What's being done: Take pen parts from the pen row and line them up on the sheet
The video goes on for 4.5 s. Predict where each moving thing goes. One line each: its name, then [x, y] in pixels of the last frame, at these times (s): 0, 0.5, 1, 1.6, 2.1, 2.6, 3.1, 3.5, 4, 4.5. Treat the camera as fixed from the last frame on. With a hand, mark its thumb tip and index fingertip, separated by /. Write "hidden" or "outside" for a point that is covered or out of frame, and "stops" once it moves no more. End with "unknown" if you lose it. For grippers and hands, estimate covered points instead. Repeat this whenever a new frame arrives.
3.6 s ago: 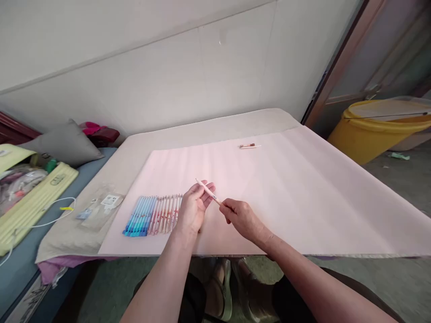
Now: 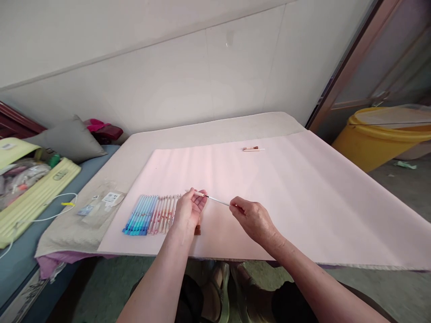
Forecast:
cream pen with brown end: [215, 199] [217, 201] [217, 199] [220, 197] [221, 202] [214, 199] [231, 212] [223, 208] [223, 200] [227, 197]
left hand: [196, 189]/[196, 191] [199, 191]/[199, 193] [198, 192]/[197, 192] [206, 191]/[208, 191] [224, 201]/[222, 201] [218, 199]/[216, 199] [234, 209]/[233, 209] [226, 205]/[224, 204] [226, 202]/[223, 200] [212, 203]/[215, 200]
right hand: [235, 207]/[233, 211] [236, 207]/[234, 211] [239, 205]/[237, 209] [237, 204]/[235, 207] [231, 206]/[234, 214] [242, 205]/[234, 205] [232, 206]/[232, 209] [226, 209]/[222, 204] [229, 205]/[227, 197] [234, 203]/[231, 195]

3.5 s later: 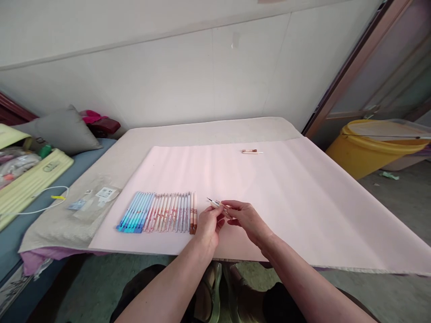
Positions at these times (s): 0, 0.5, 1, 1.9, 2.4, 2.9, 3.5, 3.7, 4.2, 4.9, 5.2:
cream pen with brown end: [222, 208] [222, 200] [226, 198] [222, 203] [221, 205] [221, 205] [226, 206] [227, 207] [229, 204] [223, 196] [216, 192]
left hand: [225, 205]/[222, 204] [225, 202]/[222, 200] [210, 203]/[213, 200] [215, 198]/[217, 196] [213, 202]/[215, 198] [214, 202]/[214, 195] [224, 198]/[221, 200] [225, 199]/[222, 201] [227, 198]/[224, 199] [218, 194]/[215, 194] [211, 192]/[208, 193]
right hand: [225, 209]/[220, 204] [227, 205]/[226, 198] [233, 204]/[230, 196] [229, 209]/[226, 201] [229, 210]/[225, 203] [229, 210]/[225, 202] [229, 207]/[226, 201] [233, 200]/[231, 201] [249, 189]/[242, 194] [244, 196]/[242, 193] [235, 234]/[229, 235]

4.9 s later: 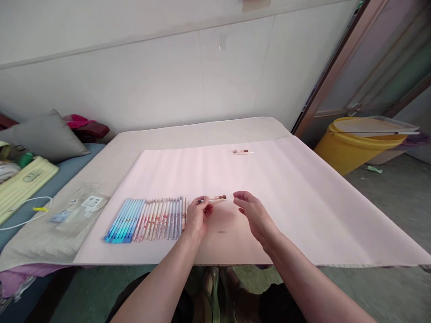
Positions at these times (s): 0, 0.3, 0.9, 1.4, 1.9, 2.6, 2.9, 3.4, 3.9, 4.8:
cream pen with brown end: [214, 199] [206, 196] [216, 201] [216, 201] [214, 199] [216, 202] [215, 202] [216, 202] [215, 202] [239, 164]
right hand: [235, 199]/[233, 196] [227, 238]/[221, 239] [231, 196]/[233, 199] [230, 198]/[230, 201] [237, 194]/[232, 193] [225, 201]/[228, 200] [225, 203]/[228, 199] [225, 201]/[228, 200] [224, 201]/[226, 201] [252, 159]/[251, 161]

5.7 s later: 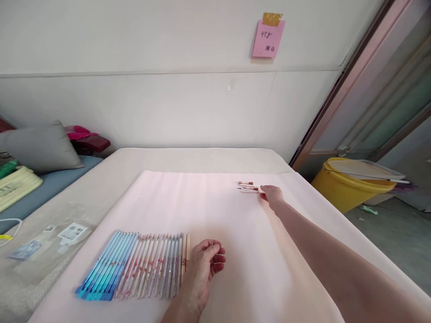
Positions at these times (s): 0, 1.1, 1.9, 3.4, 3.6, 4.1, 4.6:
cream pen with brown end: [189, 251] [187, 268] [211, 247] [211, 256] stops
left hand: [219, 246]/[220, 246] [186, 255]/[187, 254] [216, 256]/[215, 245] [210, 248]/[207, 248] [211, 250]/[208, 246] [202, 242]/[199, 248] [200, 241]/[202, 247]

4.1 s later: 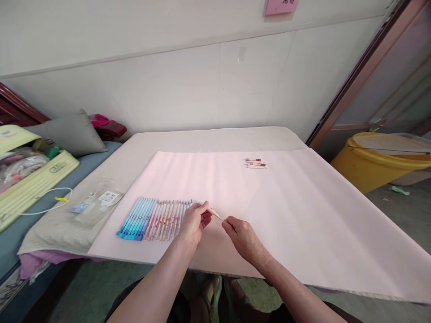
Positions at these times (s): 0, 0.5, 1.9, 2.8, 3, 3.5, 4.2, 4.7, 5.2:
cream pen with brown end: [216, 214] [217, 213] [218, 216] [233, 232] [222, 218] [223, 210] [258, 171] stops
left hand: [208, 202]/[206, 207] [207, 202]/[209, 206] [217, 211]/[215, 212] [234, 223]/[233, 225] [223, 214]/[222, 215] [223, 213]/[221, 212] [224, 216]/[222, 215] [226, 218]/[224, 217] [230, 227]/[231, 225]
right hand: [225, 222]/[231, 232] [229, 216]/[229, 222] [233, 218]/[233, 223] [229, 213]/[230, 231] [232, 209]/[227, 215] [233, 212]/[234, 210] [266, 167]/[266, 169] [263, 170]/[265, 167] [242, 198]/[242, 195]

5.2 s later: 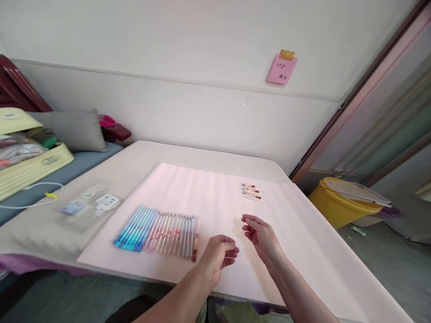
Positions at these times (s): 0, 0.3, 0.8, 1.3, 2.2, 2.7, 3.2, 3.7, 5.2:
cream pen with brown end: [196, 240] [196, 240] [207, 224] [224, 230] [222, 233] [220, 228] [219, 230] [225, 235] [234, 252]
left hand: [235, 245]/[235, 244] [224, 240]/[224, 238] [207, 232]/[209, 220] [226, 228]/[226, 224] [222, 224]/[218, 226] [224, 226]/[222, 222] [211, 217]/[208, 220] [215, 221]/[213, 225] [236, 246]/[235, 244]
right hand: [246, 219]/[245, 216] [237, 230]/[236, 228] [235, 237]/[231, 237] [232, 235]/[228, 244] [228, 241]/[228, 248] [228, 240]/[227, 247] [227, 242]/[228, 250] [234, 235]/[234, 241] [232, 236]/[228, 246]

